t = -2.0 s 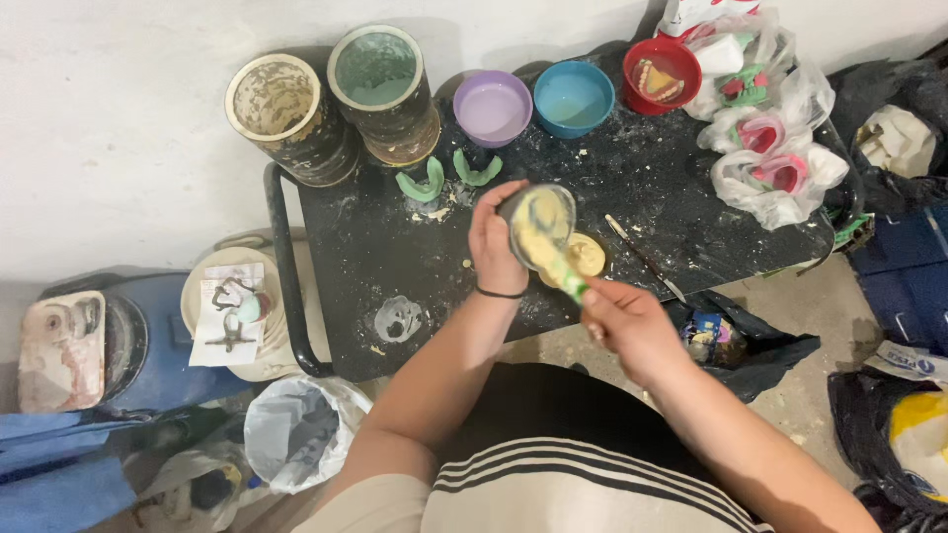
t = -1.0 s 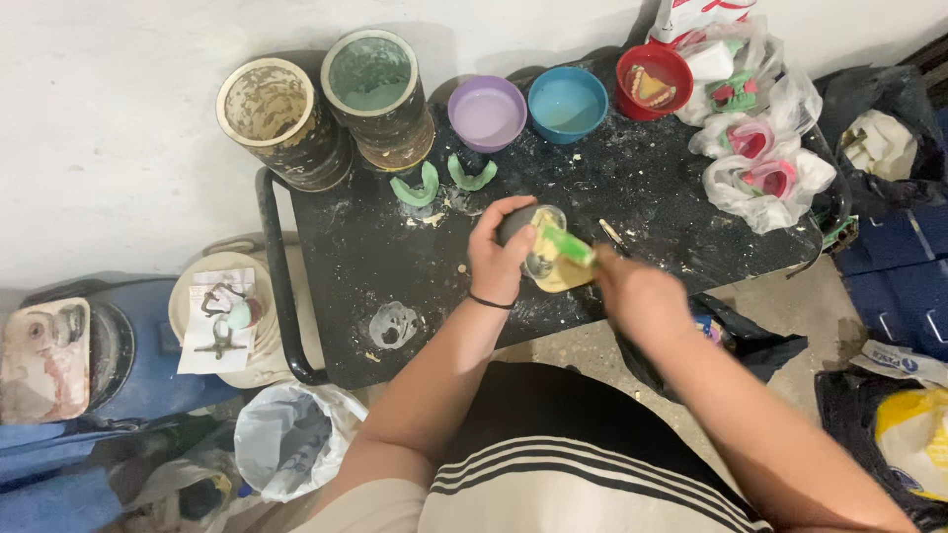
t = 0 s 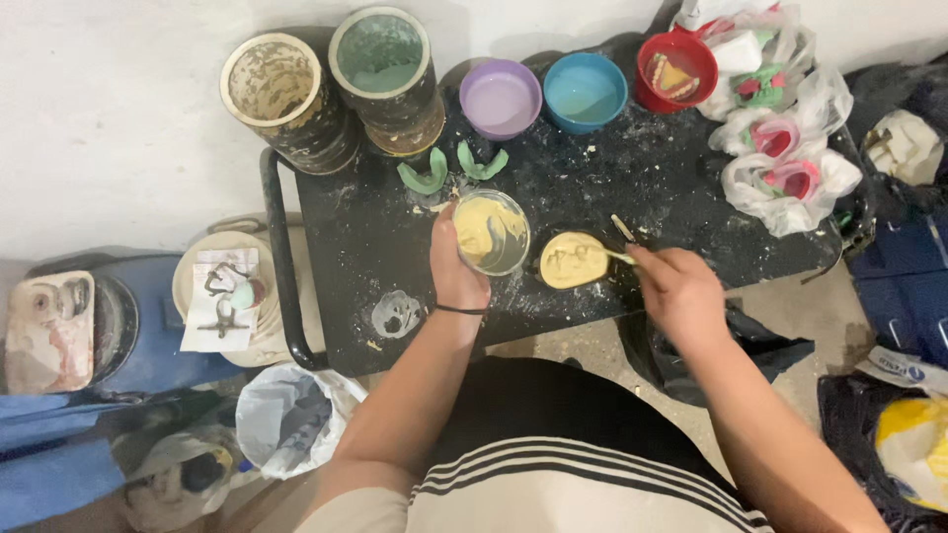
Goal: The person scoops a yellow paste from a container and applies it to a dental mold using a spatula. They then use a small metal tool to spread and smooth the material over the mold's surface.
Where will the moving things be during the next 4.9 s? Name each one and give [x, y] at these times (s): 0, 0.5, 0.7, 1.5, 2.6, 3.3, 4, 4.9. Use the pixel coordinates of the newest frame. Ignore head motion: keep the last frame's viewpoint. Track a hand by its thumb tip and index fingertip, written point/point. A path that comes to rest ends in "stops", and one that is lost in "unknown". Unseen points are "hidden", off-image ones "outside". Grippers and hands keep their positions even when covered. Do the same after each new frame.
clear cup of yellow paste: [489, 232] [496, 241] [498, 243] [500, 245] [499, 244] [483, 253] [501, 255] [445, 278]
green plastic spatula: [615, 255] [598, 261] [598, 260] [619, 259] [572, 250] [561, 276] [551, 249] [549, 278]
left hand: [447, 222]/[465, 203] [452, 229]/[472, 208] [450, 233]/[476, 211] [451, 235]/[474, 212] [459, 221]/[485, 208] [453, 228]/[471, 219] [464, 227]/[487, 213] [401, 258]/[440, 244]
right hand: [639, 269]/[632, 252] [627, 272]/[619, 260] [623, 269]/[615, 259] [653, 276]/[646, 262] [608, 266]/[586, 252] [588, 288]/[588, 304] [594, 263]/[595, 233] [578, 294]/[580, 321]

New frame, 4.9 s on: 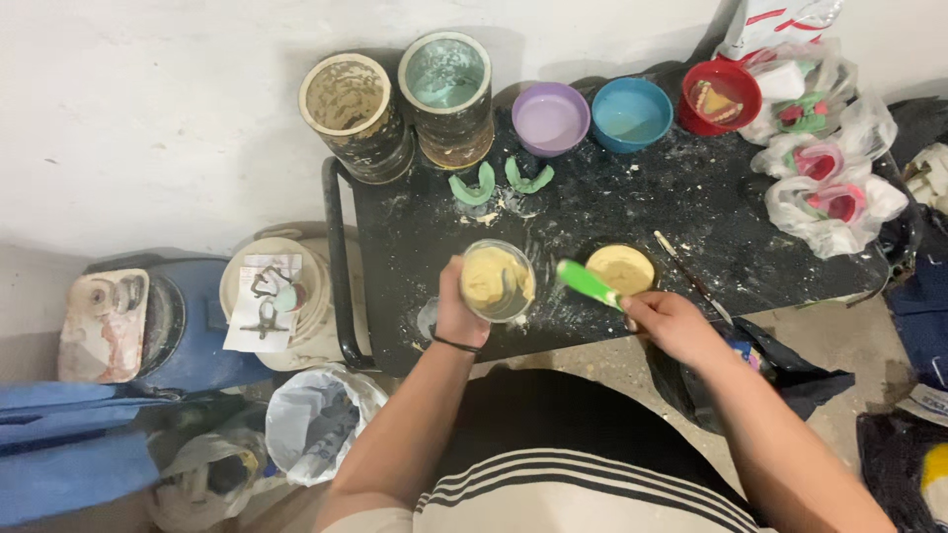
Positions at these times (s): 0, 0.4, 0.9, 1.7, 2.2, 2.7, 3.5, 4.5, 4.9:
clear cup of yellow paste: [496, 281] [529, 238] [537, 227] stops
green plastic spatula: [594, 287] [606, 222] [548, 199] [542, 200] [549, 205] stops
denture model with pink gums: [715, 101] [715, 101] [715, 101] [715, 101] [715, 101] [711, 96] [780, 48] [837, 315] [813, 442]
left hand: [457, 259]/[492, 249] [502, 235]/[503, 218] [512, 255]/[504, 229] [519, 300]/[525, 286] [535, 303]/[533, 291] [538, 322]/[538, 308] [541, 322]/[541, 306] [501, 362]/[512, 348] [486, 396]/[499, 381]
right hand: [626, 302]/[628, 328] [607, 244]/[583, 262] [563, 225]/[574, 188] [554, 250]/[566, 248] [728, 95]/[741, 76] [694, 99]/[715, 98] [777, 64]/[805, 37] [841, 328]/[862, 307] [813, 458]/[842, 437]

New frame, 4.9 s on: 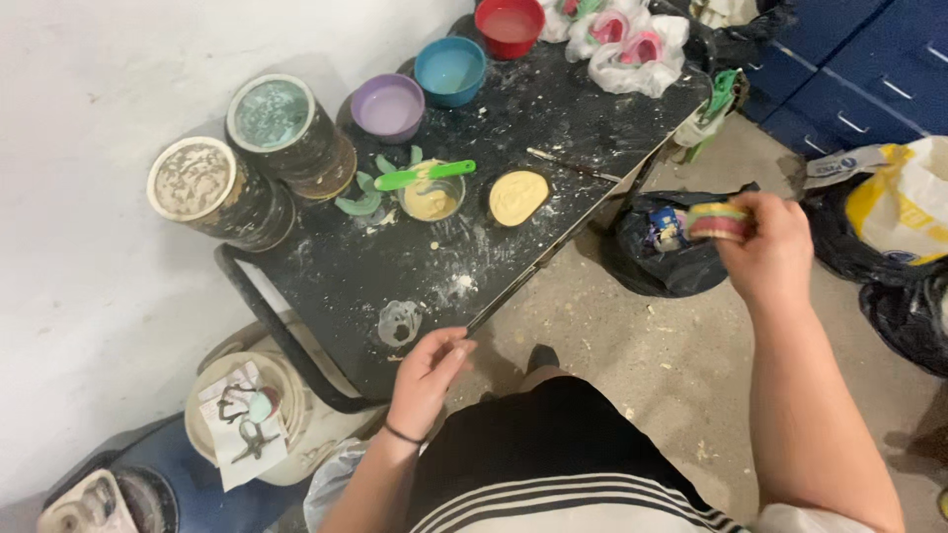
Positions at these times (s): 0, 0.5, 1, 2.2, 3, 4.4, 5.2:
denture model with pink gums: [718, 222] [702, 281] [677, 198] [514, 200] stops
left hand: [460, 347]/[466, 332] [536, 231]/[490, 175] [529, 232]/[485, 169] [526, 243]/[505, 206] [523, 240]/[504, 210] [522, 238]/[503, 208] [529, 248]/[490, 205]
right hand: [727, 234]/[734, 204] [712, 290]/[721, 277] [689, 210]/[691, 184] [542, 198]/[534, 191] [539, 200]/[530, 191] [540, 203]/[530, 195] [555, 174]/[535, 166]

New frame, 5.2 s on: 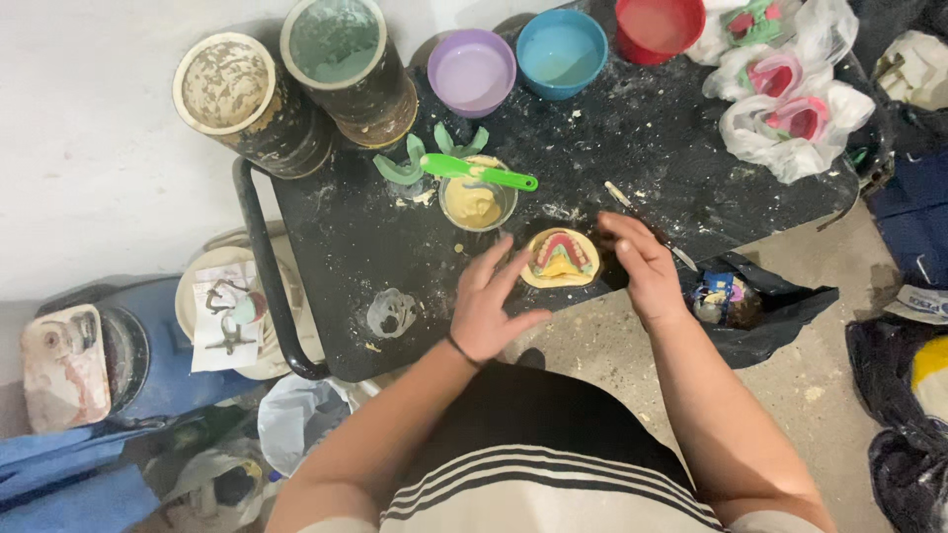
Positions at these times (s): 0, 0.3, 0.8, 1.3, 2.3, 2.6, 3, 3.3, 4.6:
mold base filled with yellow plaster: [560, 259] [561, 258] [573, 246] stops
denture model with pink gums: [560, 255] [562, 255] [578, 244] stops
left hand: [552, 315]/[531, 249] [586, 361]/[508, 252] [570, 309]/[556, 216] [537, 263]/[546, 212] [541, 282]/[570, 251] [540, 283]/[571, 252] [537, 283]/[569, 250] stops
right hand: [619, 242]/[601, 222] [613, 238]/[611, 208] [646, 230]/[649, 197] [639, 237]/[633, 206] [589, 250]/[603, 226] stops

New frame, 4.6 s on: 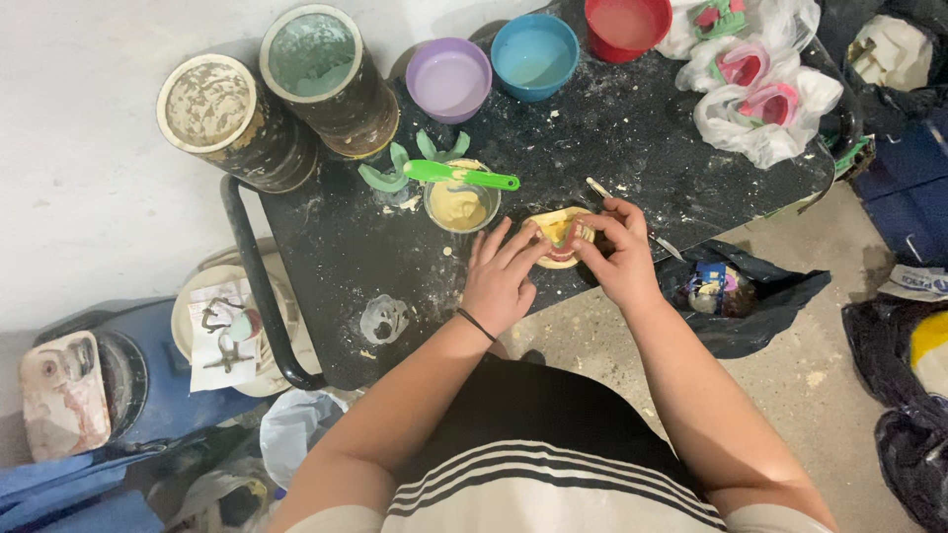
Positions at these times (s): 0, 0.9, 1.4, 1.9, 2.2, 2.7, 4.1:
thin metal knife tool: [635, 219] [647, 208] [637, 241] [629, 237] [632, 230] [623, 246] [412, 239]
left hand: [525, 277]/[548, 242] [535, 288]/[561, 254] [537, 289]/[563, 255] [536, 288]/[560, 253] [537, 287]/[560, 254] [535, 286]/[561, 254] [480, 236]/[481, 150]
right hand: [574, 243]/[582, 219] [650, 229]/[649, 206] [642, 251]/[638, 233] [636, 248]/[633, 230] [636, 242]/[631, 226] [626, 255]/[620, 245] [500, 241]/[496, 236]

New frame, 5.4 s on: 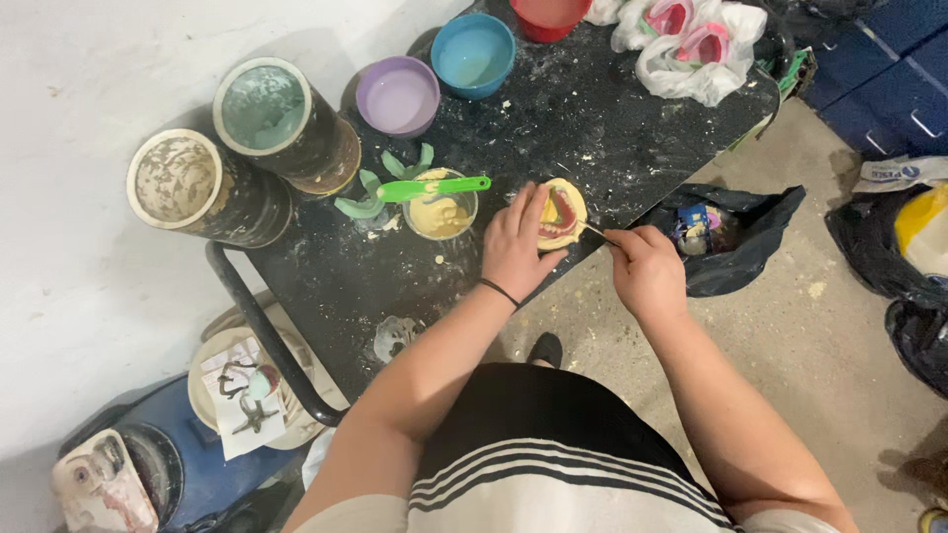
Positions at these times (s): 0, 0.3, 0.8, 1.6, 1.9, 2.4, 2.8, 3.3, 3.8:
thin metal knife tool: [607, 237] [604, 253] [568, 272] [472, 228] [595, 205] [613, 218] [606, 187] [598, 201] [597, 209]
left hand: [561, 256]/[543, 187] [564, 265]/[545, 189] [523, 305]/[501, 223] [462, 231]/[446, 154] [478, 245]/[457, 160] [557, 283]/[517, 188] [542, 278]/[524, 216] [532, 252]/[542, 174] [540, 252]/[539, 173]
right hand: [616, 251]/[608, 235] [611, 266]/[603, 251] [568, 281]/[568, 268] [494, 244]/[488, 234] [589, 221]/[591, 212] [610, 199]/[600, 209] [609, 198]/[599, 184] [614, 213]/[604, 200] [614, 219]/[602, 209]

